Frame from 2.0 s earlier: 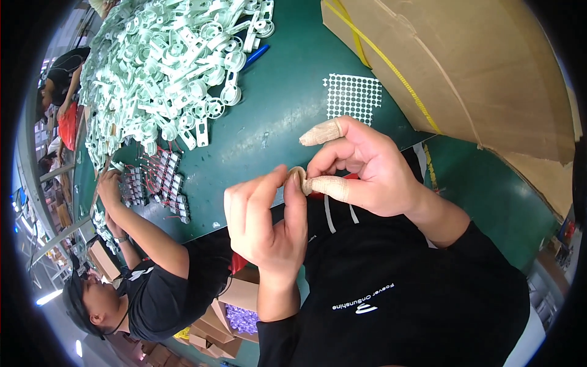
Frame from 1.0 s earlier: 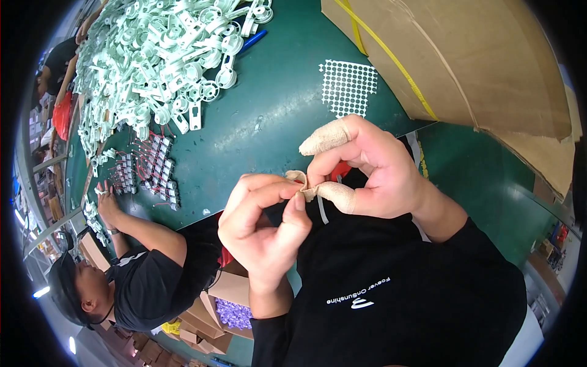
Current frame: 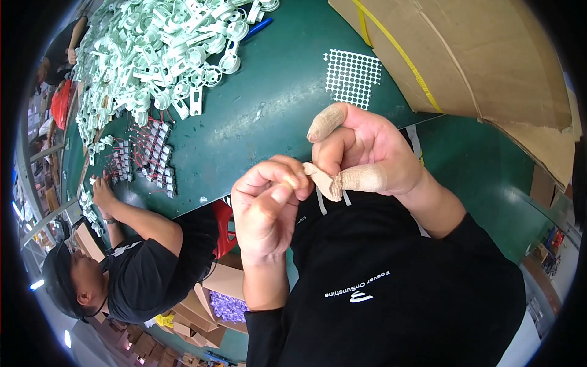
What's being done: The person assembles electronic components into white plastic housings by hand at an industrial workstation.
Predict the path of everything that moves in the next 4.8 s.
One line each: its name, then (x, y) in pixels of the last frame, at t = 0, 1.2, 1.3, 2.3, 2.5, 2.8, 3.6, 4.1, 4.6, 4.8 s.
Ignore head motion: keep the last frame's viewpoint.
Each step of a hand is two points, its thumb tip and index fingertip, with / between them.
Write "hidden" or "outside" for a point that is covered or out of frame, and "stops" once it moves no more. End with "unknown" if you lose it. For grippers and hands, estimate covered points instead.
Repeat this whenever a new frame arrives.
left hand: (290, 192)/(296, 185) (246, 180)/(247, 178) (228, 179)/(232, 178) (280, 136)/(283, 136) (288, 142)/(283, 139) (309, 164)/(306, 161) (289, 155)/(286, 163) (328, 177)/(330, 173) (337, 204)/(330, 180) (334, 207)/(326, 177)
right hand: (337, 187)/(308, 134) (341, 179)/(329, 132) (346, 176)/(334, 127) (359, 200)/(321, 163) (359, 211)/(314, 173) (354, 208)/(314, 179) (359, 208)/(314, 179) (379, 209)/(327, 174) (360, 228)/(333, 221) (358, 236)/(303, 193)

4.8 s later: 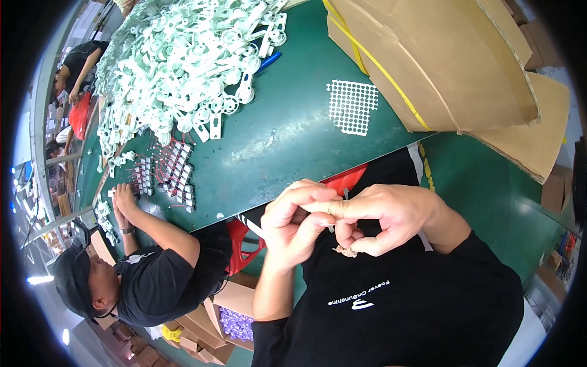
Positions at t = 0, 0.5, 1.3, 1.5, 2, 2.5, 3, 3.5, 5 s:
left hand: (335, 219)/(328, 194) (335, 216)/(330, 209) (294, 172)/(289, 158) (298, 184)/(293, 172) (312, 200)/(304, 178) (279, 193)/(278, 189) (263, 186)/(266, 184) (271, 176)/(274, 174) (321, 185)/(329, 183)
right hand: (358, 247)/(307, 207) (398, 254)/(319, 202) (341, 229)/(281, 162) (351, 239)/(282, 168) (324, 190)/(305, 130) (331, 195)/(312, 134) (335, 191)/(317, 180) (334, 196)/(322, 193) (328, 178)/(315, 176)

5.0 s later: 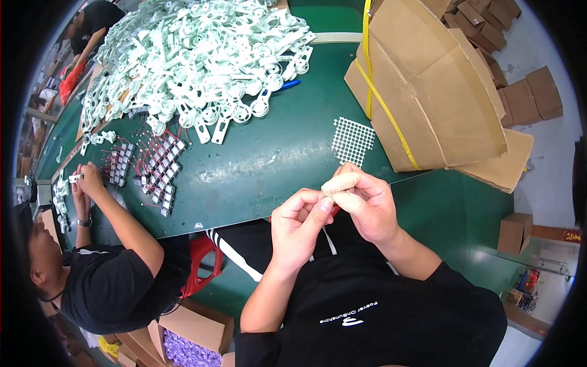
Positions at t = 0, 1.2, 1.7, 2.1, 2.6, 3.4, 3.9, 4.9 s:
left hand: (328, 201)/(333, 201) (292, 178)/(293, 169) (328, 201)/(329, 187) (338, 219)/(325, 210) (308, 229)/(312, 220) (320, 207)/(341, 202) (320, 201)/(313, 185) (298, 222)/(292, 209)
right hand: (337, 195)/(328, 191) (341, 193)/(333, 191) (337, 211)/(332, 206) (335, 241)/(334, 229) (325, 234)/(330, 225) (338, 218)/(346, 209) (571, 196)/(554, 156) (401, 41)/(414, 42)

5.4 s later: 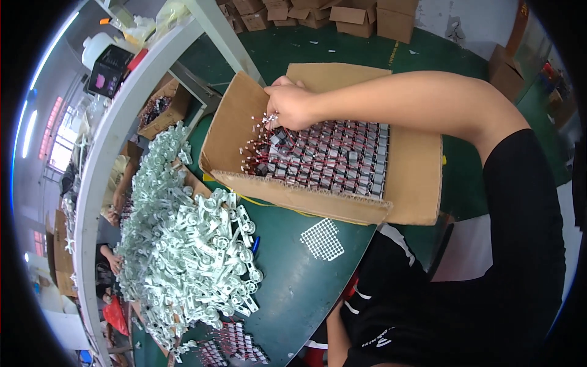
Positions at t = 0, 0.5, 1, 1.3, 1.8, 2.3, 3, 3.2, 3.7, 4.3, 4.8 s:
large cardboard box with yellow straps: (316, 154) (316, 154) (327, 165) (324, 165) (322, 164) (318, 164) (317, 159) stops
bunch of small motors with red wires: hidden hidden hidden hidden hidden (278, 125) (284, 92) (285, 77) (281, 110) (268, 72) (205, 131)
left hand: (345, 286)/(336, 280) (376, 297)/(358, 283) (303, 249)/(272, 236) (314, 223)/(284, 221) (320, 229)/(291, 224) (357, 207)/(305, 206) (305, 232)/(275, 226) (240, 255)/(219, 258) (237, 249)/(204, 256) (239, 244)/(211, 244) (193, 284)/(165, 290)
right hand: (272, 131)/(276, 122) (294, 98)/(292, 78) (332, 88)/(331, 71) (332, 93)/(334, 76) (277, 138)/(285, 97) (269, 120)/(274, 110) (270, 78)/(272, 72) (268, 62)/(269, 58) (261, 100)/(268, 92) (242, 51)/(257, 50) (122, 101)/(141, 97)

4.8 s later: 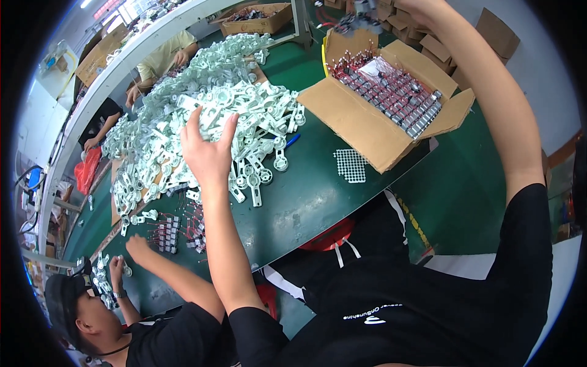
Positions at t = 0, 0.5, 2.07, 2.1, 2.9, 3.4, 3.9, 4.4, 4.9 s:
bunch of small motors with red wires: (364, 15) (294, 142) (306, 158) stops
white plastic housing: hidden hidden (256, 197) (258, 197) (324, 205) stops
single small motor with red wires: hidden hidden hidden hidden (338, 184) (338, 201) (337, 221) (337, 226) hidden
left hand: (236, 118)/(201, 110) (240, 191)/(207, 183) (260, 205)/(251, 199) (261, 207)/(253, 201) (318, 223)/(304, 208) (313, 206)/(303, 192) (331, 221)/(331, 213) (338, 227)/(335, 220) (324, 219)/(320, 204)
right hand: outside (292, 119)/(293, 124) (325, 183)/(327, 179) (329, 183)/(331, 180) (343, 195)/(343, 181) (336, 184)/(336, 172) (345, 215)/(349, 212) (342, 225)/(345, 220) (344, 206)/(345, 202)

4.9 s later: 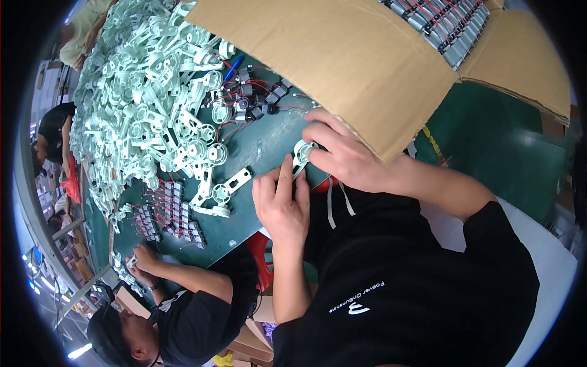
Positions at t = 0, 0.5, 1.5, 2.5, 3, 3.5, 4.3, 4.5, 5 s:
white plastic housing: (301, 156) (297, 173) (290, 169) (289, 173) (291, 176) (289, 183) (241, 220) (221, 220) (195, 208)
single small motor with red wires: hidden hidden hidden (330, 157) (331, 154) (323, 154) (270, 192) (241, 201) hidden
left hand: (301, 176)/(291, 158) (301, 180)/(294, 159) (293, 172)/(284, 159) (290, 180)/(284, 164) (293, 187)/(286, 170) (292, 193)/(283, 175) (242, 231)/(237, 212) (222, 231)/(216, 210) (197, 210)/(185, 200)
right hand: (326, 159)/(326, 153) (319, 160)/(320, 153) (309, 160)/(312, 155) (342, 163)/(338, 139) (333, 164)/(328, 152) (333, 172)/(326, 155) (294, 176)/(287, 153) (284, 207)/(277, 174) (247, 207)/(256, 173)

